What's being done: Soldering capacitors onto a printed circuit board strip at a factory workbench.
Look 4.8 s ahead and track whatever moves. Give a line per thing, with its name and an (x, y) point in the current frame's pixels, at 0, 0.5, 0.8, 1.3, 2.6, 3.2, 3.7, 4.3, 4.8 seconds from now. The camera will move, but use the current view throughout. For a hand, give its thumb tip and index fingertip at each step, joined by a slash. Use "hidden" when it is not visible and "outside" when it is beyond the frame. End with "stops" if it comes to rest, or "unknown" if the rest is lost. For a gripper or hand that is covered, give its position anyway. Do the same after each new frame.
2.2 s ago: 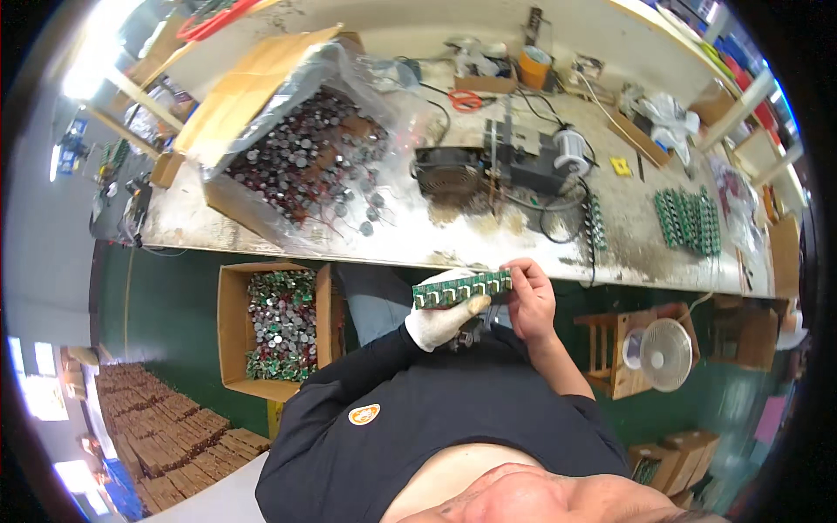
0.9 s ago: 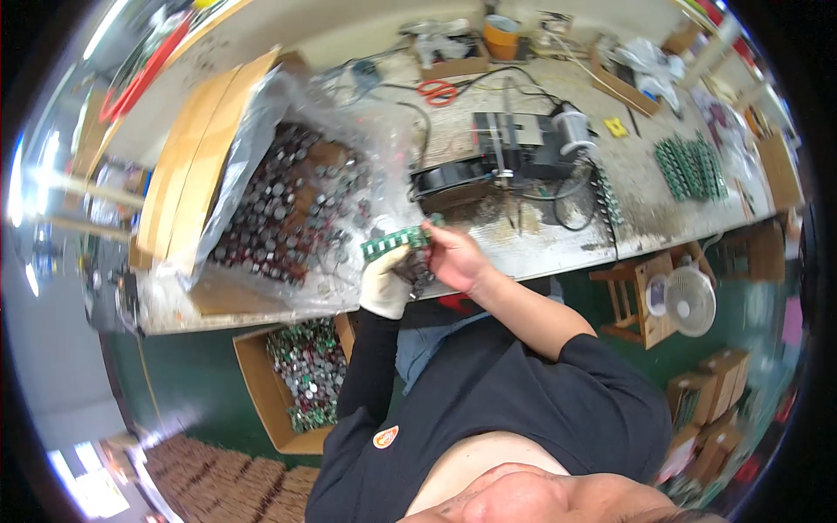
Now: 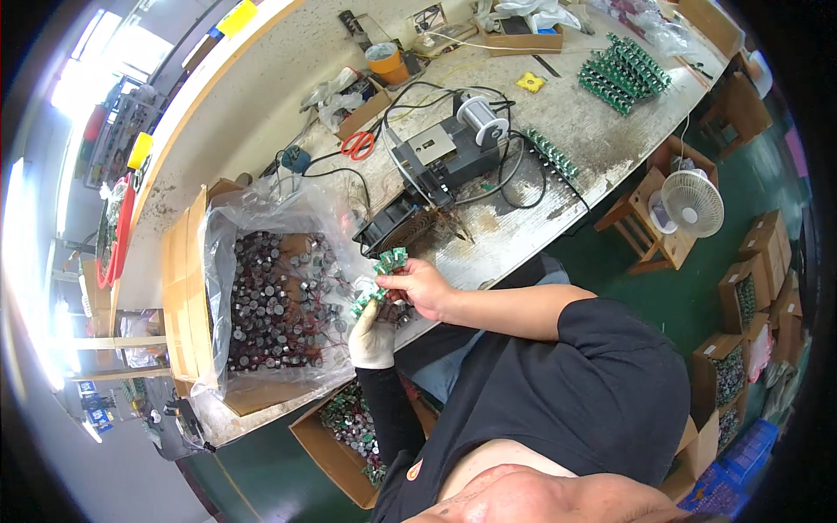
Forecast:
green circuit board strip: (555, 153) (555, 153) (555, 153) (555, 153) (555, 153) (555, 153) (555, 153) (551, 154) (582, 153)
round silver capacitor with wires: hidden hidden hidden hidden hidden (367, 312) (348, 349) (372, 307) (424, 288)
left hand: (370, 306)/(374, 288) (377, 300)/(377, 288) (380, 305)/(378, 287) (388, 305)/(386, 288) (389, 440)/(393, 437) (383, 321)/(368, 321) (338, 350)/(335, 344) (385, 297)/(379, 299) (425, 285)/(419, 278)
right hand: (379, 278)/(380, 276) (385, 274)/(383, 270) (391, 282)/(395, 269) (392, 286)/(392, 266) (457, 349)/(451, 344) (484, 340)/(479, 334) (564, 244)/(556, 233) (573, 179)/(567, 162) (602, 172)/(601, 159)

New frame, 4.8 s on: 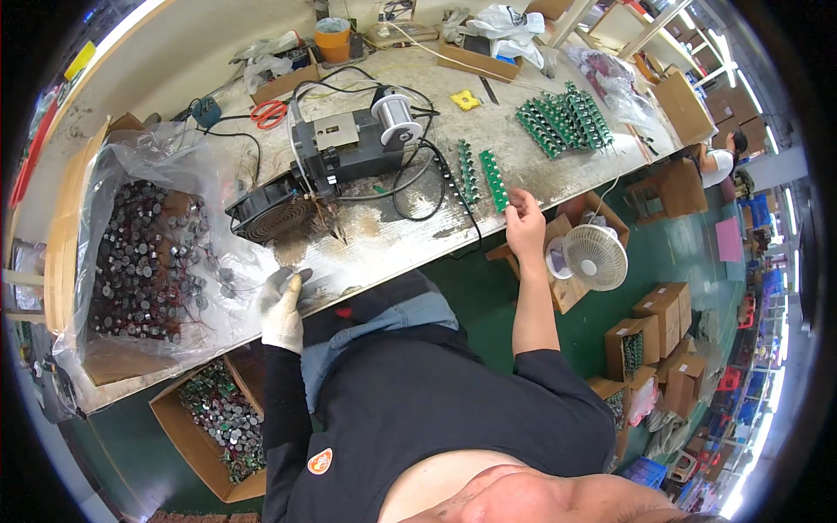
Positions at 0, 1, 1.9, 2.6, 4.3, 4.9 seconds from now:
green circuit board strip: (493, 180) (393, 273) (370, 275) (373, 277) (381, 268) (379, 266)
round silver capacitor with wires: (292, 278) (307, 265) hidden hidden (309, 262) (309, 262)
left hand: (293, 276)/(290, 268) (340, 265)/(345, 268) (340, 256)/(340, 257) (344, 259)/(344, 261) (243, 307)/(233, 296) (231, 297)/(230, 284)
right hand: (509, 204)/(512, 191) (393, 269)/(392, 240) (374, 282)/(375, 242) (377, 284)/(377, 244) (384, 272)/(384, 232) (381, 270)/(382, 230)

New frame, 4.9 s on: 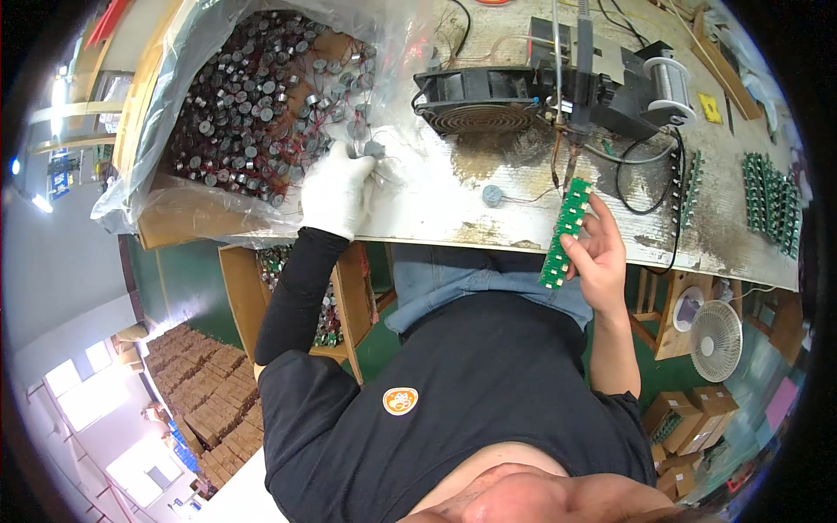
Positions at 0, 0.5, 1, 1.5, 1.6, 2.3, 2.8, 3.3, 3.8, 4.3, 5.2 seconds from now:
green circuit board strip: (565, 233) (564, 232) (558, 233) (552, 232) (553, 232) (559, 228) (555, 235) (556, 233) (556, 235) (552, 232) (580, 220)
round silver capacitor with wires: (365, 166) (418, 184) (492, 211) hidden hidden hidden hidden hidden hidden hidden hidden
left hand: (366, 177)/(371, 162) (407, 180)/(403, 170) (483, 205)/(478, 185) (531, 210)/(529, 209) (532, 209)/(530, 210) (535, 201)/(538, 201) (535, 207)/(534, 208) (538, 210)/(541, 211) (536, 210)/(541, 211) (505, 227)/(491, 196) (380, 163)/(384, 159)
right hand: (566, 239)/(586, 192) (566, 238)/(584, 193) (558, 244)/(579, 194) (553, 246)/(571, 193) (553, 246)/(572, 193) (558, 243)/(579, 188) (556, 247)/(576, 194) (556, 248)/(575, 195) (556, 250)/(575, 197) (553, 243)/(573, 193) (580, 222)/(601, 182)

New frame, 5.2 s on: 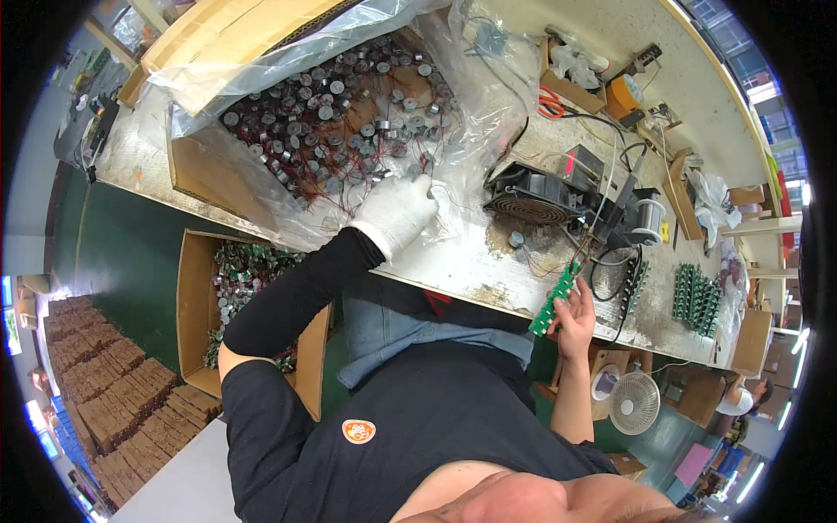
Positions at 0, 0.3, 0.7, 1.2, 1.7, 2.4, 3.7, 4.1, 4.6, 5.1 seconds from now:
round silver capacitor with wires: (421, 177) (429, 200) (447, 227) (461, 243) (483, 259) (494, 261) (498, 259) (496, 256) (503, 254) (503, 254)
left hand: (417, 210)/(420, 207) (437, 231)/(440, 222) (485, 266)/(488, 255) (502, 272)/(510, 261) (533, 283)/(529, 282) (543, 280)/(536, 282) (544, 286)/(540, 282) (541, 285)/(536, 282) (453, 262)/(451, 245) (442, 220)/(442, 208)
right hand: (557, 301)/(575, 274) (557, 301)/(573, 273) (545, 305)/(565, 266) (551, 309)/(566, 269) (550, 310)/(563, 269) (551, 313)/(568, 272) (552, 316)/(569, 276) (549, 317)/(564, 276) (550, 312)/(566, 274) (551, 308)/(565, 274)

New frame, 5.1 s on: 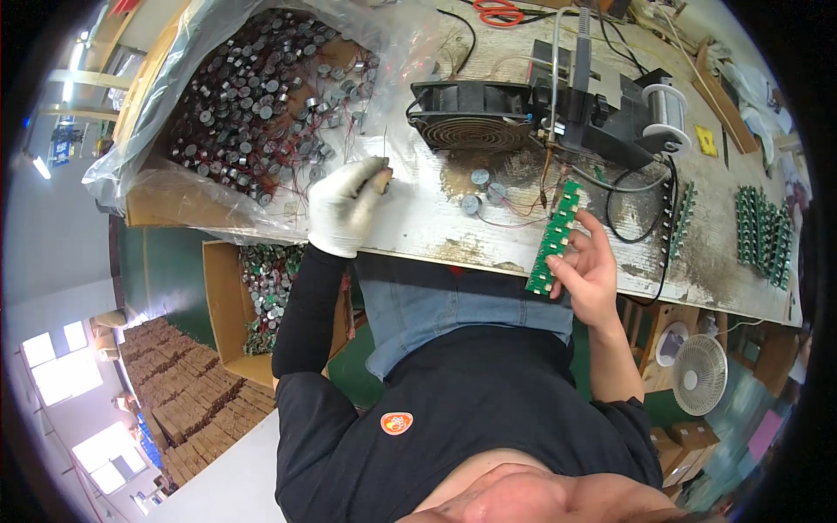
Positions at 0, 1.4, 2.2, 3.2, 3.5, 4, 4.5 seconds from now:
green circuit board strip: (555, 238) (554, 228) (557, 223) (557, 226) (555, 225) (570, 220) (569, 219)
round silver capacitor with wires: (382, 180) hidden hidden hidden hidden (482, 216) (482, 216)
round silver capacitor with wires: hidden hidden hidden hidden hidden (312, 178) (334, 166)
left hand: (385, 178)/(384, 164) (527, 233)/(521, 238) (533, 232)/(526, 236) (532, 223)/(527, 230) (523, 227)/(519, 227) (327, 180)/(315, 165) (341, 168)/(337, 163)
right hand: (553, 260)/(570, 211) (546, 270)/(571, 205) (547, 265)/(576, 200) (547, 269)/(576, 205) (543, 267)/(574, 204) (560, 256)/(588, 200) (558, 256)/(586, 200)

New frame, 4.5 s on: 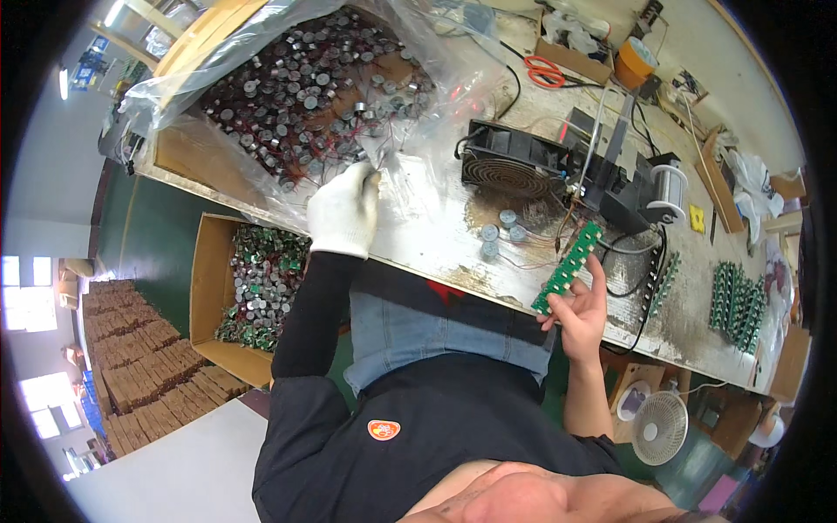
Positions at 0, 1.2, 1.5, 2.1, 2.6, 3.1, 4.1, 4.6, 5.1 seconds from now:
round silver capacitor with wires: (370, 173) hidden hidden hidden hidden hidden (491, 254) stops
left hand: (376, 176)/(373, 171) (532, 272)/(529, 273) (531, 269)/(528, 271) (535, 267)/(535, 267) (531, 271)/(530, 274) (537, 271)/(536, 274) (401, 159)/(381, 154) (409, 208)/(401, 210) (315, 179)/(299, 169)

